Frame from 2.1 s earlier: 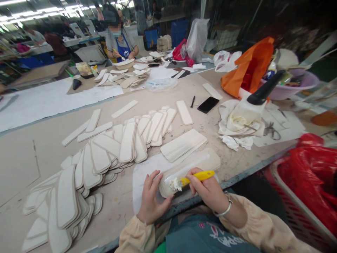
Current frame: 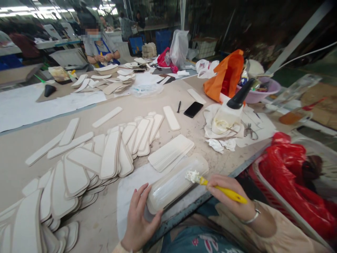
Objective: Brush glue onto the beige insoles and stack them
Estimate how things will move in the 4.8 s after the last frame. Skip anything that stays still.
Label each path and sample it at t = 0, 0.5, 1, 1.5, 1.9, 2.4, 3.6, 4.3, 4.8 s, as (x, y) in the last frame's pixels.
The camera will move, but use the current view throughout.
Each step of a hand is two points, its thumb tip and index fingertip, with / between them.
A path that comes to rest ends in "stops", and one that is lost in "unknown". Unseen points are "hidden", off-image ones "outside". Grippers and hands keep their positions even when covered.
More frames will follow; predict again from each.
yellow glue brush: (215, 187) (214, 176) (219, 181) (214, 185) (183, 209) (210, 200) (205, 191) (224, 187) (244, 173)
left hand: (157, 207)/(151, 188) (155, 204)/(149, 187) (155, 204)/(149, 187) (155, 205)/(149, 187) (156, 206)/(150, 187) (158, 207)/(151, 187) (156, 206)/(150, 187) (155, 207)/(149, 187) (146, 169)/(144, 162)
right hand: (210, 189)/(210, 194) (211, 178)/(208, 177) (212, 182)/(210, 182) (206, 184)/(203, 186) (179, 214)/(177, 216) (203, 203)/(200, 206) (199, 193)/(196, 193) (218, 189)/(216, 188) (235, 171)/(236, 168)

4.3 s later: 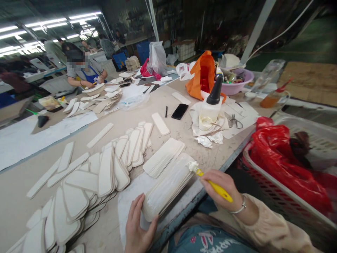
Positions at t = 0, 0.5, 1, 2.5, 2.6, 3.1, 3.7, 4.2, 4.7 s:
yellow glue brush: (210, 182) (229, 165) (228, 162) (205, 164) (202, 164) (200, 164) (200, 161) (201, 158) (201, 156)
white insole pad: (161, 157) (161, 157) (163, 156) (172, 181) (174, 181) (170, 184) (171, 184) (168, 187) (169, 186)
left hand: (154, 214)/(145, 196) (141, 179)/(139, 172) (149, 167)/(147, 165) (142, 203)/(140, 193) (135, 206)/(135, 198) (145, 223)/(145, 212) (148, 221)/(151, 210) (148, 218)/(151, 209) (148, 216)/(151, 208)
right hand: (205, 185)/(202, 184) (222, 164)/(222, 161) (221, 163)/(220, 160) (192, 168)/(202, 164) (190, 169)/(199, 164) (188, 169)/(196, 164) (188, 168)/(196, 162) (192, 161)/(196, 159) (190, 163)/(195, 156)

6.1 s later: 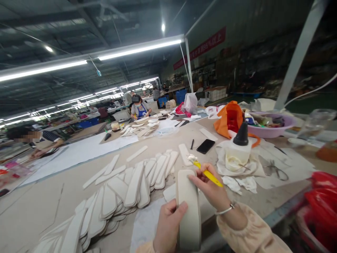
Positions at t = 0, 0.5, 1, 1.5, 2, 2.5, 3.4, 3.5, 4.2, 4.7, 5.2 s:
yellow glue brush: (206, 172) (221, 171) (224, 173) (223, 173) (220, 178) (227, 175) (221, 177) (215, 179) (181, 229) (203, 185) (205, 187)
beige insole: (189, 209) (210, 207) (216, 210) (217, 212) (213, 215) (217, 218) (201, 229) (193, 227) (186, 233) (185, 237) (187, 237)
white insole pad: (189, 207) (208, 205) (214, 208) (215, 211) (212, 213) (216, 216) (200, 227) (192, 226) (186, 232) (185, 236) (187, 235)
left hand: (188, 203)/(192, 207) (204, 199)/(207, 199) (209, 199)/(210, 201) (210, 201)/(210, 203) (207, 205)/(208, 205) (222, 251)/(223, 244) outside outside outside outside outside
right hand: (192, 177)/(202, 173) (208, 173)/(216, 172) (212, 175)/(220, 174) (210, 176)/(218, 174) (209, 179)/(216, 179) (213, 176)/(223, 174) (207, 181)/(216, 177) (204, 184)/(211, 180) outside/(177, 239) (198, 196)/(198, 186) (200, 196)/(201, 189)

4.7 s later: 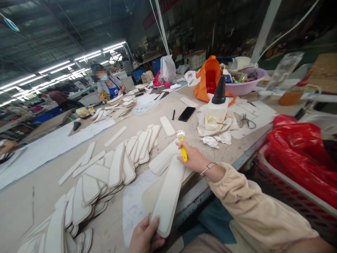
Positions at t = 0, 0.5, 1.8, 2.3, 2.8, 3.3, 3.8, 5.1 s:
yellow glue brush: (183, 148) (185, 149) (193, 143) (190, 141) (192, 139) (193, 139) (198, 146) (178, 169)
beige insole: (169, 195) (170, 194) (175, 195) (165, 195) (100, 160) (112, 168) stops
white insole pad: (169, 195) (170, 193) (174, 194) (164, 194) (100, 159) (112, 168) stops
left hand: (162, 216)/(162, 214) (162, 217)/(162, 216) (170, 230)/(176, 225) (151, 212)/(159, 221) (104, 157)/(107, 158) (125, 190)/(119, 180) (157, 212)/(148, 191) (158, 210)/(141, 190)
right hand: (179, 159)/(178, 151) (180, 159)/(181, 152) (181, 155)/(190, 147) (181, 146)/(187, 144) (183, 143)/(188, 142) (187, 140)/(189, 142) (196, 144)/(193, 146) (173, 166)/(175, 171)

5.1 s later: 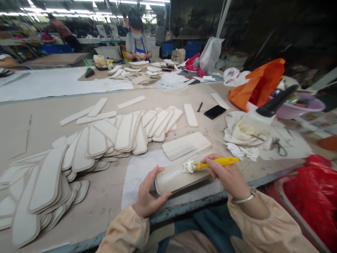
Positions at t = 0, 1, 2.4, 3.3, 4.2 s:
yellow glue brush: (211, 164) (191, 200) (224, 172) (227, 179) (235, 194)
right hand: (207, 158)/(204, 163) (188, 200)/(180, 203) (219, 168)/(214, 169) (223, 182)/(218, 176) (228, 192)/(224, 188)

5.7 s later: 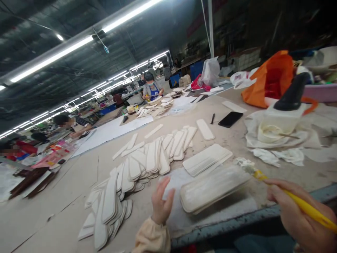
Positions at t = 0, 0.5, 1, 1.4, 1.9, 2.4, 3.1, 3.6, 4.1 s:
yellow glue brush: (282, 190) (297, 191) (298, 186) (295, 176) (266, 170) (256, 170) (249, 172) (219, 191) (253, 174)
white insole pad: (205, 159) (205, 159) (203, 156) (198, 155) (210, 185) (211, 182) (210, 184) (209, 188) (208, 187)
left hand: (171, 190)/(168, 179) (187, 165)/(184, 162) (190, 164)/(186, 162) (189, 160)/(183, 151) (194, 191)/(190, 180) (180, 189)/(178, 184) (184, 198)/(180, 189) (187, 199)/(181, 188) (188, 198)/(182, 187)
right hand: (275, 188)/(268, 183) (285, 186)/(277, 178) (287, 183)/(278, 176) (278, 174)/(276, 169) (247, 173)/(264, 166) (234, 173)/(250, 168) (231, 176)/(242, 171) (215, 196)/(216, 195) (241, 175)/(246, 172)

